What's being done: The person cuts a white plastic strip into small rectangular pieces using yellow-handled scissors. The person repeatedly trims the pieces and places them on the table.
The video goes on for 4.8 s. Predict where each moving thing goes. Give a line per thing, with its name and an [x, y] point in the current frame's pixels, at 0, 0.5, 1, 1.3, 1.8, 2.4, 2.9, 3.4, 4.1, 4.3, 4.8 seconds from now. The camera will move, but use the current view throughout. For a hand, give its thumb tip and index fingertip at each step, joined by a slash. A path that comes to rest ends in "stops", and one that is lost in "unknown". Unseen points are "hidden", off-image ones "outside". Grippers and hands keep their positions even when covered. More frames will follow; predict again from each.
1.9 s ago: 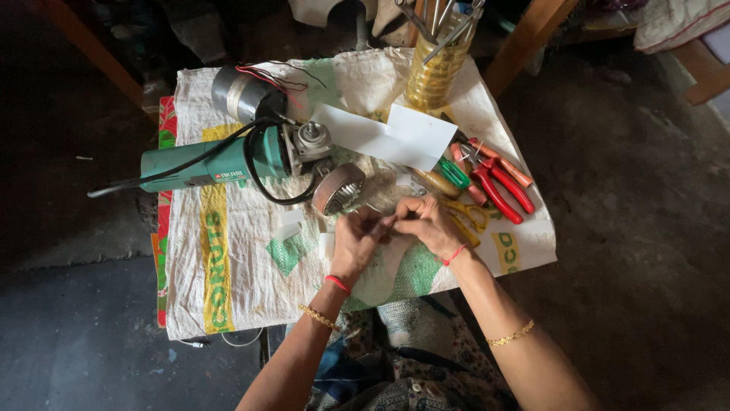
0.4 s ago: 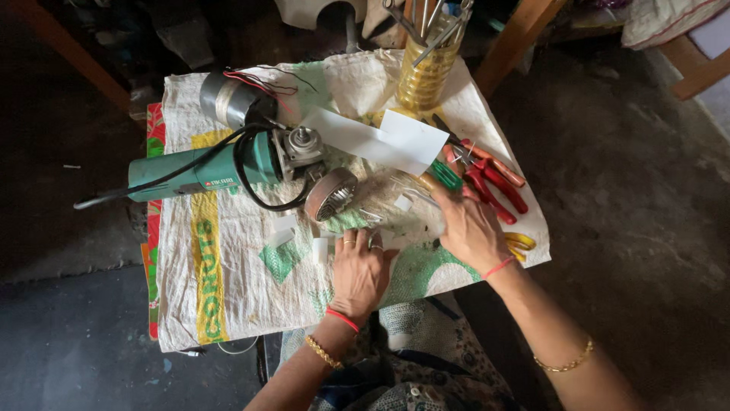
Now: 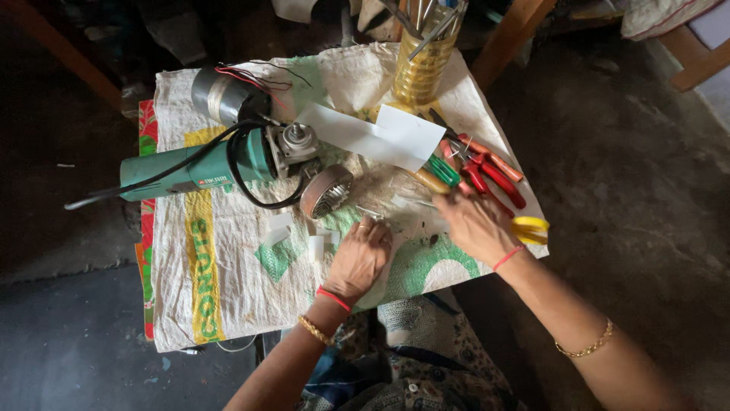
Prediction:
yellow-handled scissors: [516, 227] [507, 232] [490, 221] [487, 223] [493, 213] [487, 207] [481, 210] [482, 209] [480, 210] stops
left hand: [380, 247]/[379, 233] [373, 245]/[385, 229] [393, 255]/[394, 226] [395, 258]/[394, 225] [399, 261]/[396, 228] [400, 261]/[395, 227] [400, 259]/[394, 228] [401, 259]/[394, 224] [400, 259]/[395, 230] [400, 263]/[394, 246] [401, 259]/[395, 244]
right hand: [457, 209]/[446, 201] [443, 220]/[443, 218] [429, 209]/[429, 208] [428, 212]/[424, 209] [430, 216]/[426, 217] [425, 214]/[416, 212] [419, 214]/[413, 211] [418, 214]/[413, 213] [424, 215]/[418, 215] [421, 212]/[416, 213] [417, 213]/[415, 210]

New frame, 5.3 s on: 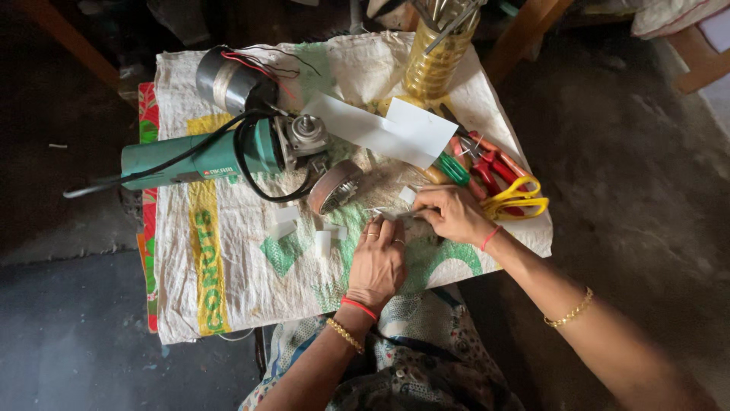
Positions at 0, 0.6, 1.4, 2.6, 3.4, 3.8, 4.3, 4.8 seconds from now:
yellow-handled scissors: [490, 204] [488, 207] [491, 205] [486, 234] stops
small white plastic piece: [390, 215] hidden hidden hidden [392, 227] [401, 226] [396, 226] [394, 225]
left hand: [402, 255]/[396, 220] [396, 249]/[394, 211] [381, 240]/[377, 179] [371, 230]/[369, 202] [378, 231]/[382, 221] [383, 228]/[387, 225] [390, 230]/[390, 226] [390, 227]/[388, 229]
right hand: [422, 213]/[419, 210] [424, 212]/[419, 215] [433, 215]/[429, 214] [415, 225]/[408, 216] [403, 233]/[401, 223] [400, 227]/[404, 221] [403, 226]/[404, 222] [408, 225]/[404, 221]

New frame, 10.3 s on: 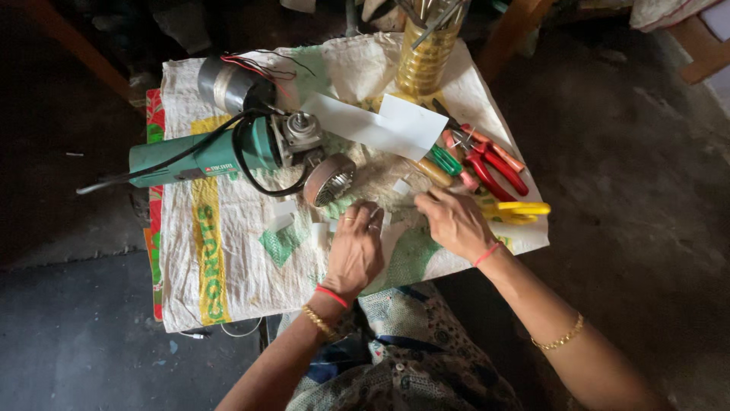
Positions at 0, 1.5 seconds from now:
left hand: [374, 232]/[376, 211] [383, 246]/[393, 215]
right hand: [429, 205]/[422, 204] [422, 217]/[408, 212]

